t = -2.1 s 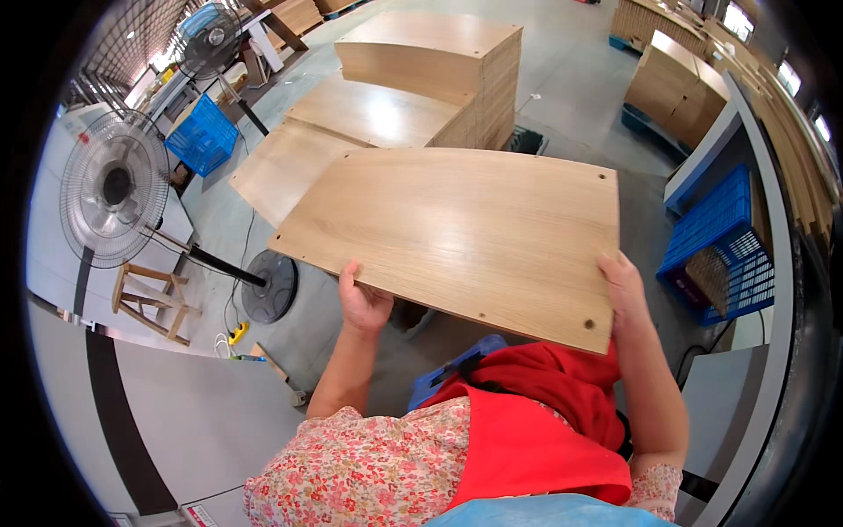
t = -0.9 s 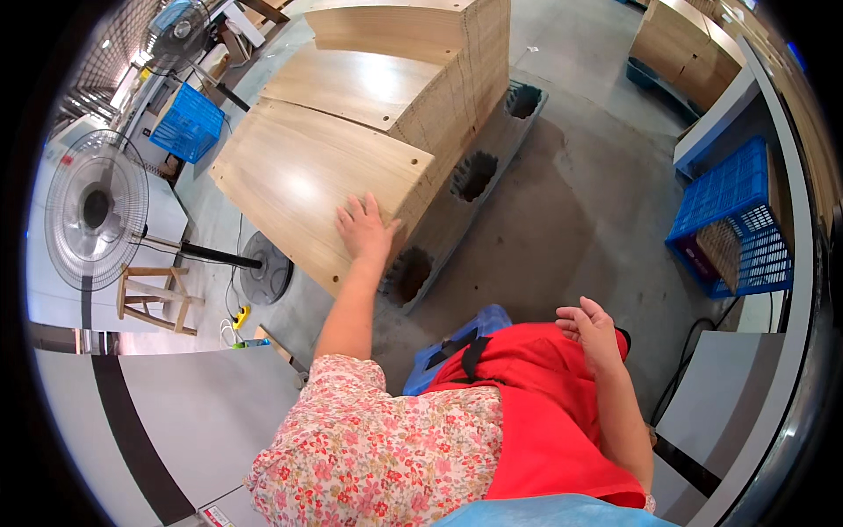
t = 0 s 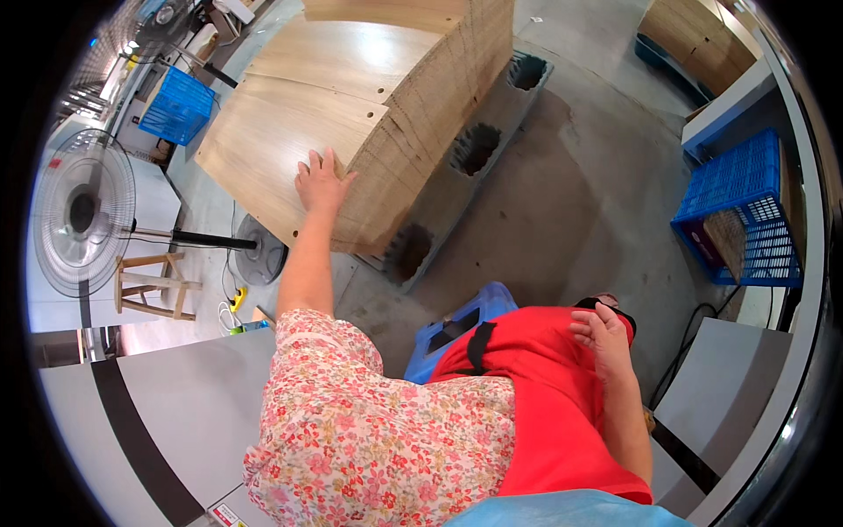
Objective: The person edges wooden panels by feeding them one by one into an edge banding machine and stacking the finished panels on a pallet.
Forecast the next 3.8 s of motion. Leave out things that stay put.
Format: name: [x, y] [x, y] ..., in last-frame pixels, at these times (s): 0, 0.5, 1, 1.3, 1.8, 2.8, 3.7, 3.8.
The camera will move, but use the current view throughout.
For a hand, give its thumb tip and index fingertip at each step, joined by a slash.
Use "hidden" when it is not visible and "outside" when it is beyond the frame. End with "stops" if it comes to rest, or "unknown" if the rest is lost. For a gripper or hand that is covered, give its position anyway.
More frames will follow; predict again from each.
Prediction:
left hand: [351, 174]/[327, 147] [343, 184]/[323, 158] [341, 186]/[325, 160] [348, 188]/[330, 164] [346, 171]/[329, 148] [345, 163]/[328, 147] [327, 206]/[283, 185] [331, 202]/[286, 180]

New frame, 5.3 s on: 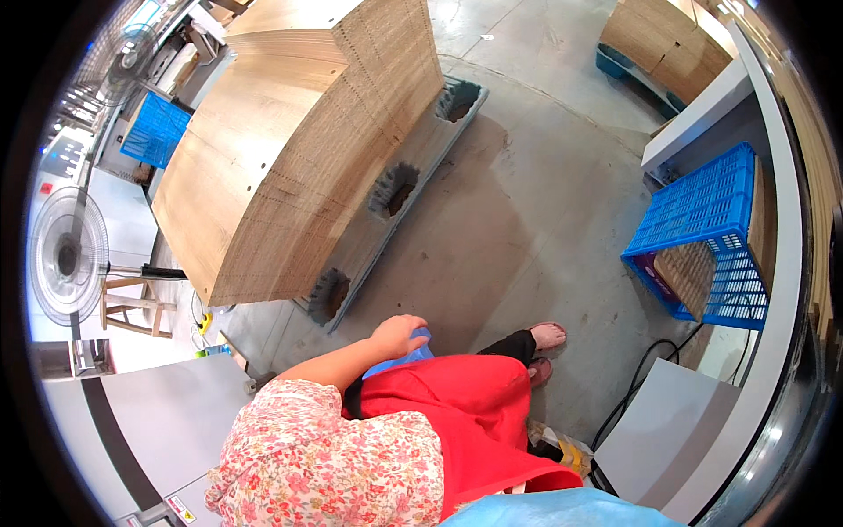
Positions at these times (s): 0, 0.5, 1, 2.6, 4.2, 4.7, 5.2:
left hand: [424, 341]/[423, 326] [502, 346]/[505, 327] unknown

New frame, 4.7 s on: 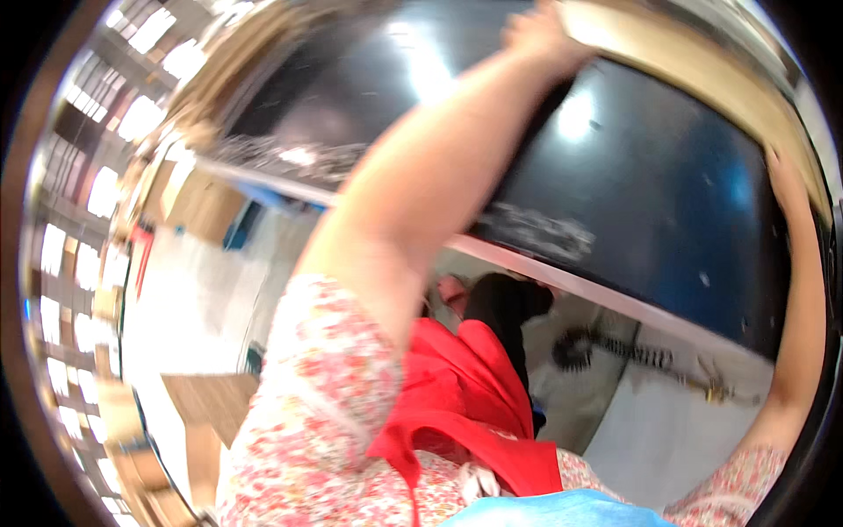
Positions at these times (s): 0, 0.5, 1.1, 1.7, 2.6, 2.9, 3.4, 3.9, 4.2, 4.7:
light wooden panel: [711, 69] [732, 86] [607, 72] stops
left hand: [594, 51]/[543, 10] [371, 245]/[341, 224] [455, 354]/[450, 345] [457, 357]/[450, 348] [449, 358]/[444, 353] stops
right hand: [765, 146]/[769, 141] [782, 143]/[785, 139] [528, 49]/[549, 49] [501, 34]/[504, 24] [481, 45]/[491, 42] [477, 49]/[487, 47] [475, 53]/[484, 50] [470, 53]/[481, 51] stops

